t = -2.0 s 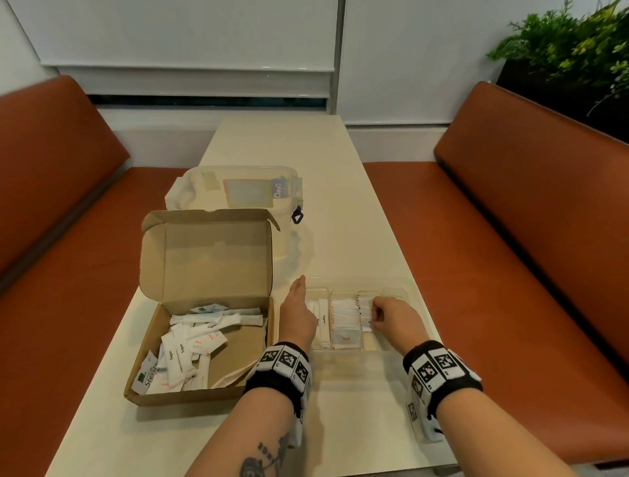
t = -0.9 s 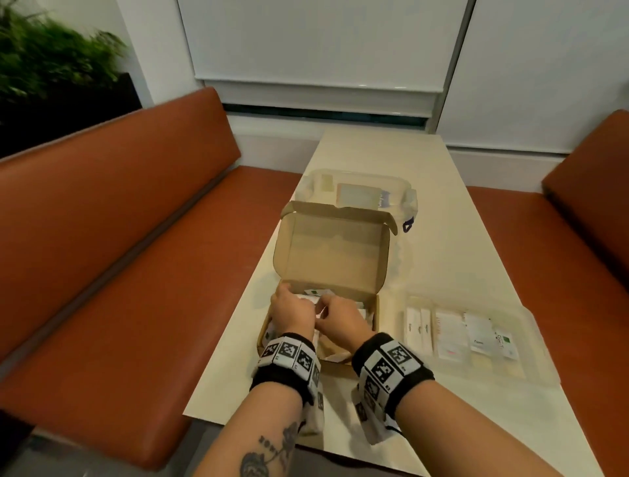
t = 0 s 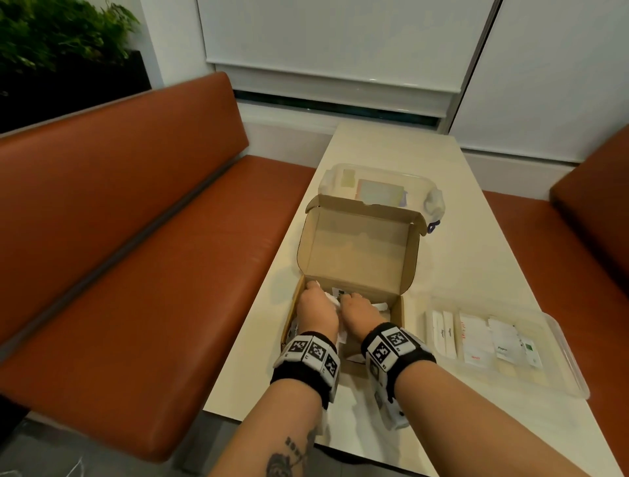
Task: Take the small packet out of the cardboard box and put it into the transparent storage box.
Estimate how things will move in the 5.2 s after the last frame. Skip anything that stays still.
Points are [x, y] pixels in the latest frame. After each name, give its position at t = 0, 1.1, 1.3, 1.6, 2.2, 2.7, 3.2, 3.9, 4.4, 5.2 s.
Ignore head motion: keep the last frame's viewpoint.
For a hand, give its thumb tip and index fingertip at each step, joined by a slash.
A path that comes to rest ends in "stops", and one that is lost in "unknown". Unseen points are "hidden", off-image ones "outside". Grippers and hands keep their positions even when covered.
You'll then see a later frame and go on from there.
white sugar stick packet: hidden [480, 302] [492, 301] [511, 300] [500, 288] [498, 287] [492, 295] [492, 303] [491, 331] [462, 307]
bunch of white sugar sticks: [331, 299] [463, 286] [461, 280] [470, 284] [458, 273] [462, 267] [455, 276] [445, 299] [464, 295] [434, 289]
left hand: [312, 295]/[315, 289] [466, 288]/[464, 273] [478, 280]/[470, 276] [493, 291]/[485, 287] [478, 280]/[475, 278] [482, 268]/[477, 273] [477, 277]/[472, 282] [466, 301]/[463, 301] [485, 298]/[483, 292] [454, 290]/[451, 288]
right hand: [345, 310]/[345, 302] [498, 297]/[490, 281] [516, 305]/[500, 288] [530, 308]/[510, 296] [522, 297]/[523, 286] [519, 295]/[517, 291] [513, 305]/[513, 297] [511, 313]/[513, 307] [477, 303]/[473, 305] [469, 317]/[474, 314]

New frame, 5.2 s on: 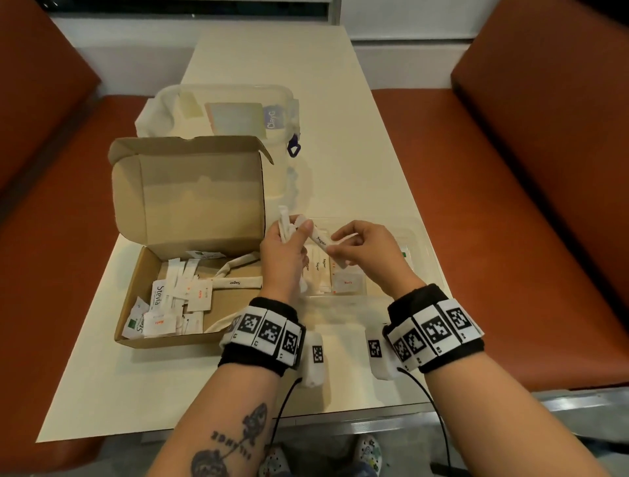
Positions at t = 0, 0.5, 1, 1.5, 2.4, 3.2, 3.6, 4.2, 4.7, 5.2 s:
white sugar stick packet: [318, 238] [311, 265] hidden hidden hidden hidden hidden hidden hidden hidden
white sugar stick packet: hidden hidden hidden [294, 256] [319, 226] [327, 241] [321, 252] [313, 266] [317, 272] hidden
bunch of white sugar sticks: [286, 226] [289, 240] [291, 241] [274, 232] [278, 224] [285, 220] [289, 230] [288, 230] [285, 226] [301, 258]
left hand: [307, 221]/[305, 220] [272, 218]/[296, 222] [275, 218]/[298, 221] [278, 228]/[287, 221] [303, 220]/[302, 224] [301, 213]/[306, 221] [302, 221]/[311, 226] [300, 220]/[310, 226] [292, 215]/[308, 216] [280, 208]/[300, 207]
right hand: [325, 247]/[332, 242] [311, 259]/[310, 259] [303, 272]/[306, 264] [296, 249]/[309, 251] [339, 224]/[333, 220] [334, 247]/[335, 252] [323, 253]/[316, 258] [316, 272]/[318, 255] [310, 240]/[313, 246] [329, 230]/[327, 232]

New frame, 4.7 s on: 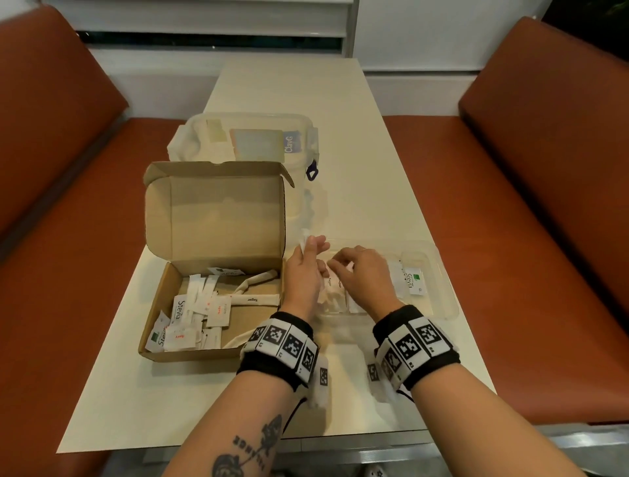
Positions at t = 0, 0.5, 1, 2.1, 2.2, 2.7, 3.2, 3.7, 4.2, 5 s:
white sugar stick packet: hidden [330, 241] [364, 240] [350, 254] [353, 252] [346, 244] [328, 284] [324, 283] hidden hidden
bunch of white sugar sticks: [304, 246] [318, 277] [325, 247] [314, 246] [319, 247] [325, 251] [301, 246] hidden hidden [350, 240]
left hand: [311, 236]/[326, 237] [300, 229]/[318, 228] [352, 237]/[350, 238] [341, 239]/[339, 228] [344, 244]/[343, 234] [343, 240]/[348, 241] [311, 234]/[323, 241] [307, 234]/[322, 246] [295, 228]/[309, 217] [337, 230]/[336, 226]
right hand: [327, 260]/[330, 266] [346, 251]/[345, 252] [387, 218]/[381, 221] [357, 254]/[356, 248] [357, 246]/[358, 236] [347, 237]/[346, 240] [332, 273]/[332, 271] [322, 288]/[322, 268] [319, 262]/[316, 267] [365, 237]/[364, 242]

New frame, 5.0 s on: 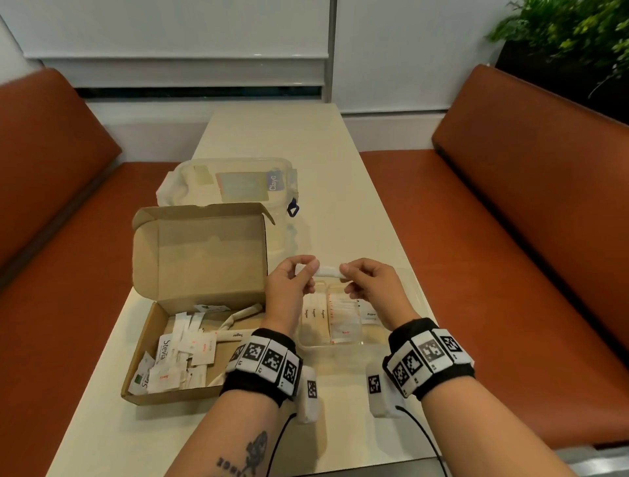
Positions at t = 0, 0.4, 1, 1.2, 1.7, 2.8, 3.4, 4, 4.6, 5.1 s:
bunch of white sugar sticks: [327, 271] [326, 271] [322, 265] [318, 263] [311, 273] [318, 311] [319, 310] [317, 316] stops
left hand: [316, 263]/[314, 259] [316, 266]/[306, 255] [310, 270]/[307, 265] [302, 272]/[304, 265] [308, 268]/[305, 260] [292, 291]/[295, 279] [291, 290]/[294, 279] [289, 292]/[293, 281] [217, 294]/[222, 295] [170, 346]/[173, 346]
right hand: [341, 268]/[341, 273] [337, 271]/[335, 265] [343, 252]/[342, 255] [336, 247]/[336, 252] [321, 274]/[321, 266] [318, 301]/[324, 297] [315, 322]/[320, 289] [321, 324]/[325, 302] [229, 312]/[235, 306] [189, 376]/[194, 338]

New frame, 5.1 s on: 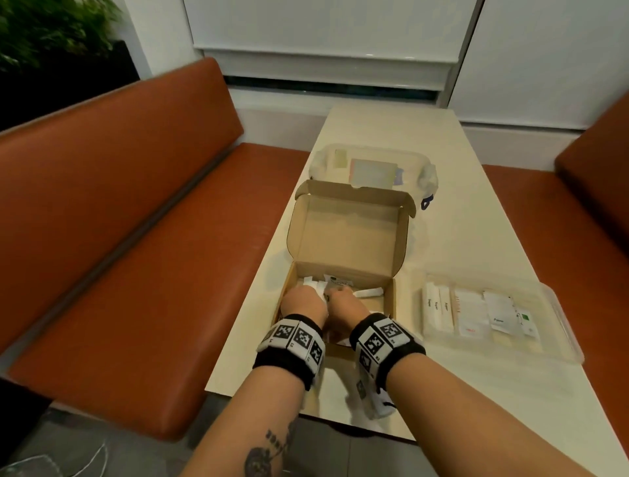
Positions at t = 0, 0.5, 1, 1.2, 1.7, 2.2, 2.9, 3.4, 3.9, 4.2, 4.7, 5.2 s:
white sugar stick packet: hidden hidden hidden hidden hidden [349, 267] [455, 251] [517, 253] [487, 267] [491, 275] [487, 266] [488, 262]
bunch of small white sachets: [314, 287] [323, 289] [327, 294] [331, 289] [340, 290] [349, 290] [437, 271] [462, 281] [457, 270] [451, 268] [461, 271] [463, 271]
left hand: [309, 297]/[306, 299] [312, 304]/[307, 308] [322, 315]/[319, 315] [331, 306]/[326, 304] [351, 282]/[354, 284] [351, 288]/[346, 272] [447, 273]/[454, 257] [470, 280]/[478, 273] [464, 246]/[469, 262] [464, 257]/[461, 259] [482, 260]/[476, 263] [481, 255]/[472, 259]
right hand: [321, 327]/[324, 297] [315, 326]/[322, 306] [326, 326]/[325, 312] [337, 315]/[335, 302] [347, 294]/[335, 275] [365, 274]/[365, 250] [455, 256]/[448, 260] [519, 258]/[519, 252] [494, 267]/[490, 261] [497, 276]/[483, 255] [499, 275]/[484, 254] [487, 266]/[489, 254]

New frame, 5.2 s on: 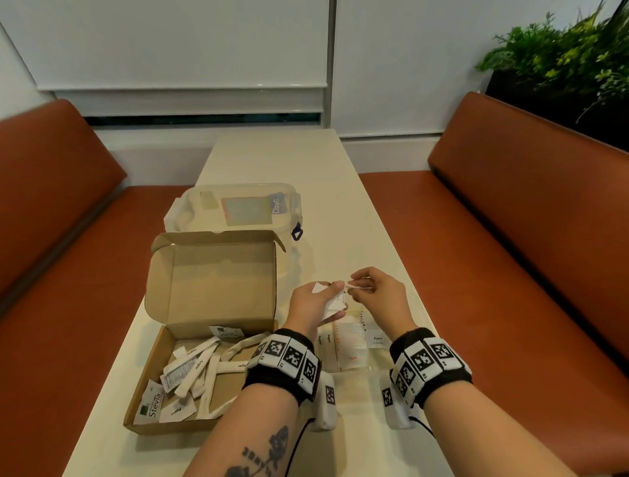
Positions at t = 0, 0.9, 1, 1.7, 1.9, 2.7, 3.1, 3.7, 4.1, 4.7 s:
white sugar stick packet: [352, 286] [326, 293] [325, 292] [329, 284] [326, 287] [317, 338] [322, 339] hidden hidden hidden
bunch of small white sachets: [331, 301] [329, 317] [328, 314] [318, 301] [317, 301] [313, 311] [315, 312] [337, 319] [355, 323] [343, 321]
left hand: [343, 282]/[339, 287] [336, 305]/[331, 306] [334, 301]/[330, 303] [322, 280]/[323, 284] [322, 280]/[320, 283] [308, 291]/[308, 284] [310, 291]/[310, 286] [339, 297]/[338, 301] [347, 302]/[356, 303] [343, 314]/[339, 297]
right hand: [353, 290]/[351, 279] [341, 305]/[330, 302] [339, 301]/[330, 299] [341, 280]/[334, 279] [333, 289]/[333, 282] [325, 334]/[322, 332] [320, 346]/[319, 330] [359, 301]/[355, 310] [364, 323]/[370, 311] [375, 316]/[375, 320]

